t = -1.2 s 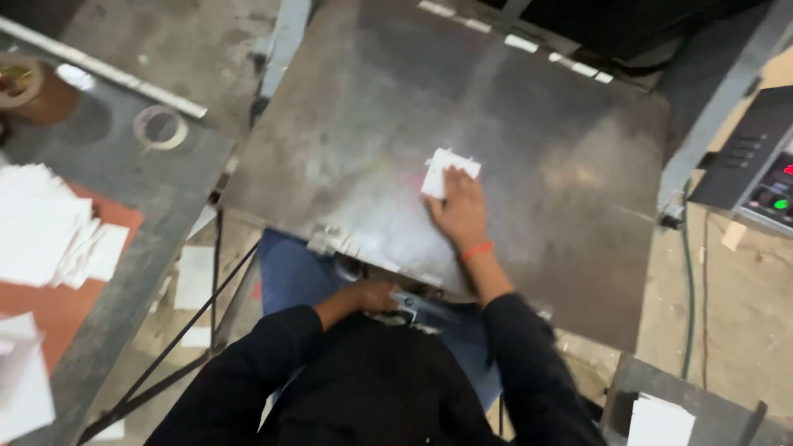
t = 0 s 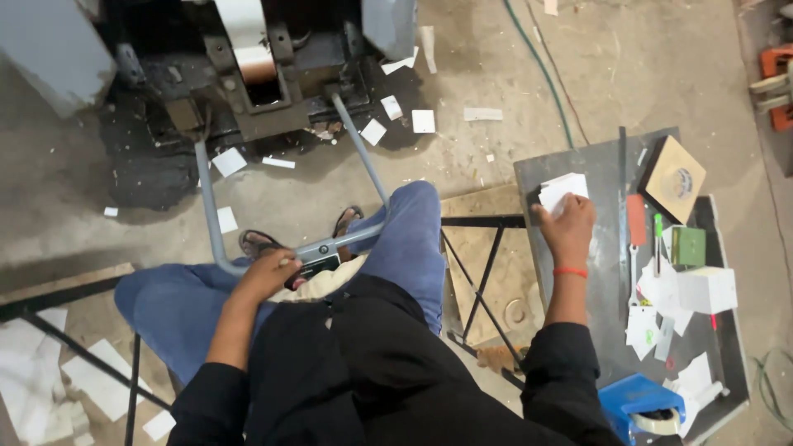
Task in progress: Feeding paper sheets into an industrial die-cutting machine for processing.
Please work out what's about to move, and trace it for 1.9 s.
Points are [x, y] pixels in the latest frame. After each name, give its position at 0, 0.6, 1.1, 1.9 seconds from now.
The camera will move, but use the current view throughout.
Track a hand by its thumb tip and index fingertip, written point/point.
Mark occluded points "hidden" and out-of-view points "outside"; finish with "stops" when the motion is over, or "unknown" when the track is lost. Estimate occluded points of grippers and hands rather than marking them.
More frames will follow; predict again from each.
small white paper sheet: hidden hidden [241, 128] outside
small white paper sheet: [565, 192] [555, 200] [267, 143] hidden
left hand: [298, 264]/[293, 255] [292, 263]/[295, 250] [290, 185]/[260, 144] outside
right hand: [539, 208]/[562, 206] [560, 208]/[563, 197] [320, 149]/[301, 131] outside

